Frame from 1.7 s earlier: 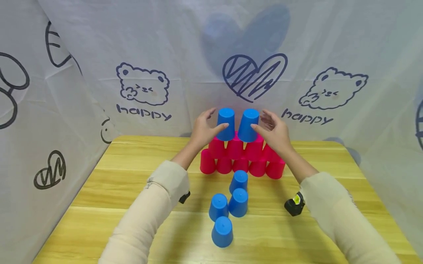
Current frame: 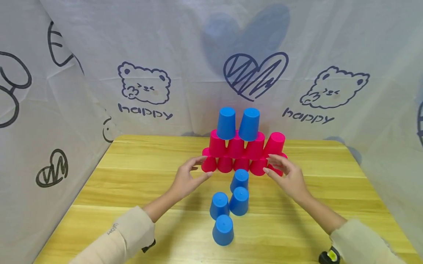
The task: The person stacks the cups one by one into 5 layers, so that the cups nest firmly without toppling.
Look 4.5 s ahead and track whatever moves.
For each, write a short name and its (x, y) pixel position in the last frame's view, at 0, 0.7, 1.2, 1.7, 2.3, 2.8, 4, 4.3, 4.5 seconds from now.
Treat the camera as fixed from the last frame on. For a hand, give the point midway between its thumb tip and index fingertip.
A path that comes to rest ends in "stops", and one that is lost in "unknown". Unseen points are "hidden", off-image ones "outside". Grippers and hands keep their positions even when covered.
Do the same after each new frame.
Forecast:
blue plastic cup: (239, 201) (239, 201) (239, 201) (240, 201) (240, 201) (244, 201) (264, 188) (269, 179) (272, 172)
left hand: (208, 163) (214, 186) (215, 192) (217, 197) stops
right hand: (262, 161) (252, 178) (247, 188) (240, 191) (239, 193) (243, 192) (263, 179) (269, 171) (273, 165)

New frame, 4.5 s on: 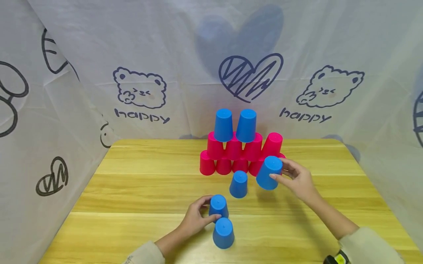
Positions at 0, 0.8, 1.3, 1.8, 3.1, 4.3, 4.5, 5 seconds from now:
blue plastic cup: (270, 173) (272, 144) (273, 134) (271, 128) stops
blue plastic cup: (218, 208) (217, 207) (215, 207) (212, 204) (212, 183) (212, 150) (214, 145) (221, 129)
left hand: (217, 201) (217, 201) (214, 200) (211, 195) (210, 177) (209, 145) (210, 140) (216, 126)
right hand: (270, 165) (272, 138) (272, 127) (271, 120) (268, 119) (281, 132) (277, 138) (262, 162)

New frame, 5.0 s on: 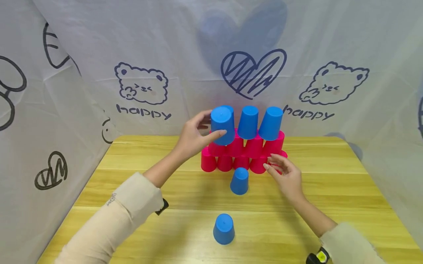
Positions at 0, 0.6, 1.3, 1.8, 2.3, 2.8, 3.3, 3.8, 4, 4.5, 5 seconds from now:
blue plastic cup: (223, 125) (227, 110) (230, 103) (231, 100) (236, 97) stops
blue plastic cup: (224, 229) (224, 229) (223, 229) (223, 230) (224, 230) (228, 228) (232, 219) (240, 209) (244, 200) (254, 187) (262, 174)
left hand: (218, 122) (223, 107) (226, 100) (226, 96) (233, 93) (234, 93) (234, 92) (233, 94) (230, 95) (227, 101) (217, 110)
right hand: (263, 159) (242, 189) (225, 217) (222, 222) (222, 222) (227, 218) (231, 211) (239, 201) (244, 194) (254, 182) (262, 170)

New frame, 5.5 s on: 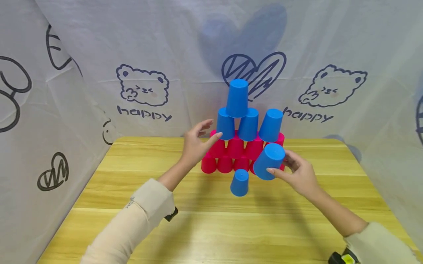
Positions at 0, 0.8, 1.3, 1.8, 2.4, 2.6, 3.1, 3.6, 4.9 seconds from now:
blue plastic cup: (269, 161) (277, 144) (281, 128) (283, 112) (276, 99) (274, 97) (270, 96) (268, 99) hidden
blue plastic cup: (240, 183) (240, 183) (240, 183) (239, 183) (240, 183) (239, 182) (240, 182) (239, 182) (231, 162)
left hand: (215, 127) (222, 159) (231, 171) (235, 176) (237, 176) (238, 176) (238, 177) (237, 177) (230, 158)
right hand: (268, 158) (275, 141) (279, 125) (280, 110) (273, 97) (272, 95) (268, 94) (266, 97) unknown

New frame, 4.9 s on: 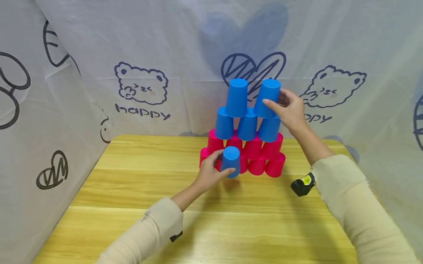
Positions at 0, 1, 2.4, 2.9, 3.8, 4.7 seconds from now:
blue plastic cup: (230, 162) (233, 131) (238, 74) (244, 65) (252, 64) (258, 63)
left hand: (229, 158) (230, 128) (235, 76) (240, 65) (248, 64) (252, 66)

